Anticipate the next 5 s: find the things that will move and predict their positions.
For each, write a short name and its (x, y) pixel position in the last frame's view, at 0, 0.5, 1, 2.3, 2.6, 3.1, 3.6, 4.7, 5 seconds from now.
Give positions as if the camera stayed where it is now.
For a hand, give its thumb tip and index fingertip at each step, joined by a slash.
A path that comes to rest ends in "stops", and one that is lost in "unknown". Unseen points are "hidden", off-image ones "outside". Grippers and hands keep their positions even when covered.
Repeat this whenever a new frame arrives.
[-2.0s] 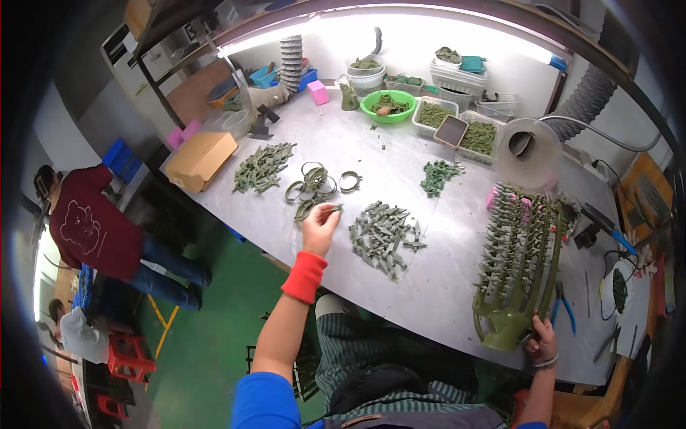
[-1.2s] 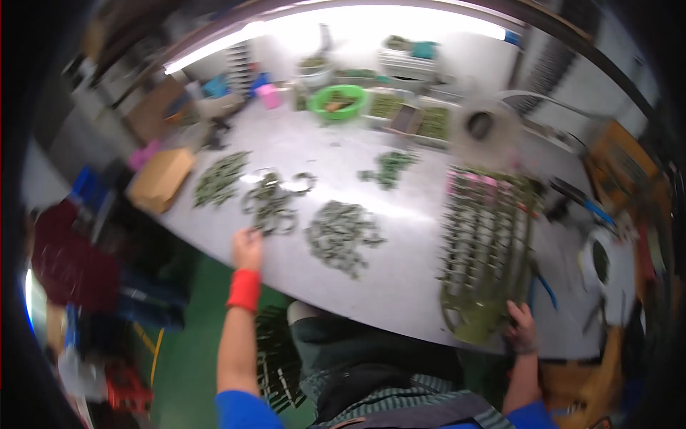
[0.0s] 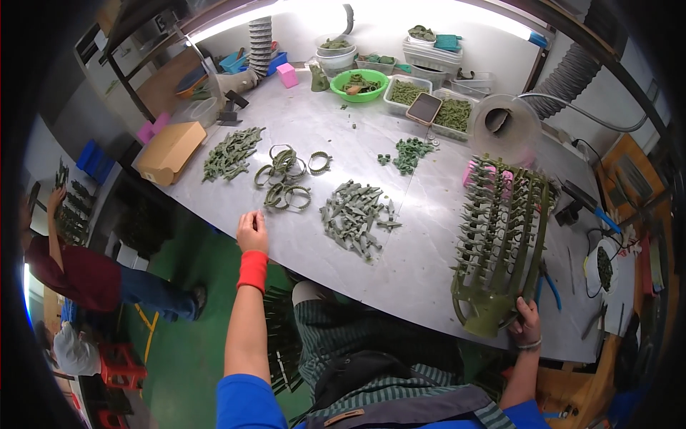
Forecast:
large olive-green plastic frame with spiked ribs: (501, 247) (500, 248) (501, 246) (505, 247) (503, 244) (498, 241) (387, 123) (296, 78) (297, 75)
right hand: (521, 300)/(514, 297) (520, 300)/(513, 297) (519, 299)/(514, 297) (516, 304)/(510, 301) (517, 303)/(512, 300) (519, 299)/(515, 295) (430, 182)/(421, 184) (322, 117)/(322, 117) (317, 112)/(318, 112)

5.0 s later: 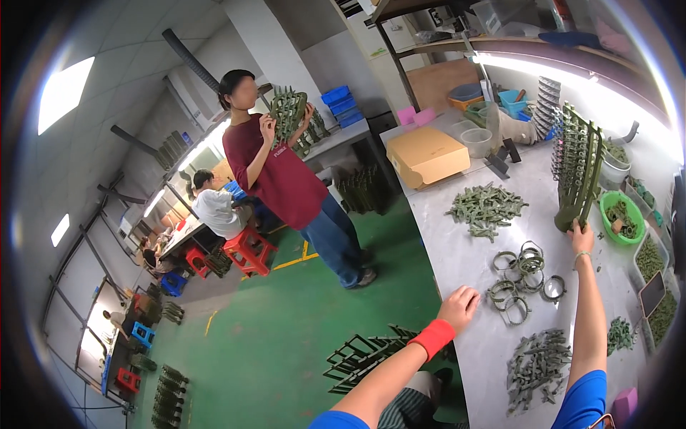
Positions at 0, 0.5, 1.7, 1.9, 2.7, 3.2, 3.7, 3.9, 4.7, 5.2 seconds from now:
right hand: (575, 219)/(576, 218) (572, 210)/(574, 209) (421, 275)/(427, 282) (423, 273)/(435, 288) (431, 267)/(438, 280) (437, 266)/(443, 278) (431, 264)/(439, 277) (432, 264)/(441, 278) (439, 263)/(446, 273) (440, 264)/(445, 278)

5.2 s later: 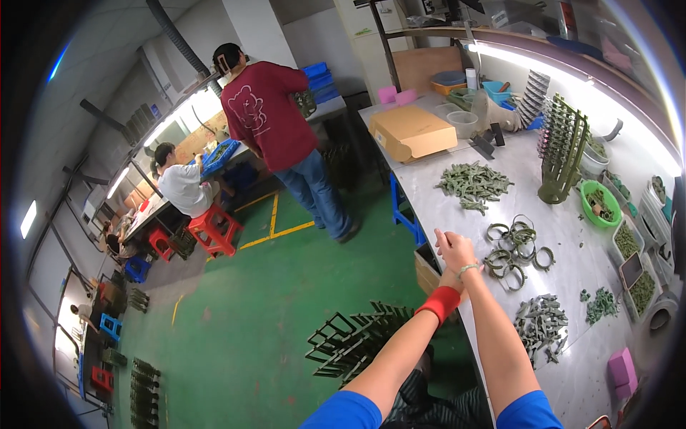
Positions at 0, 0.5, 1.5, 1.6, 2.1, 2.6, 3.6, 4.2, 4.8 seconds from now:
left hand: (479, 267)/(477, 264) (475, 265)/(465, 267) stops

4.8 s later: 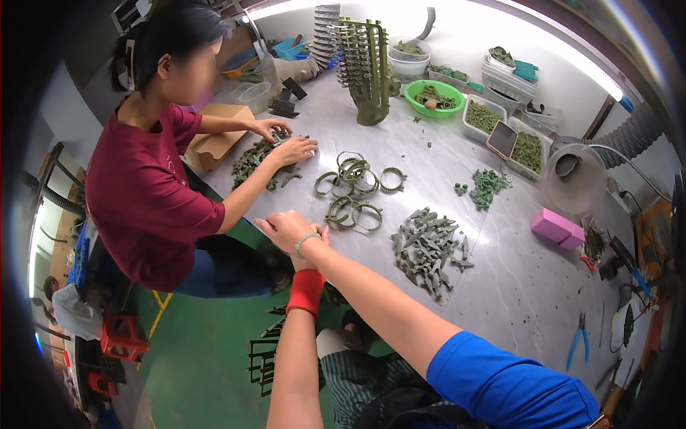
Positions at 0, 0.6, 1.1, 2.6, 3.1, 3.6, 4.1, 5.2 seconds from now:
right hand: (256, 221)/(272, 231) (258, 221)/(273, 231) (259, 221)/(274, 231) (256, 222)/(267, 228) (257, 225)/(260, 224) (257, 224)/(259, 223) unknown

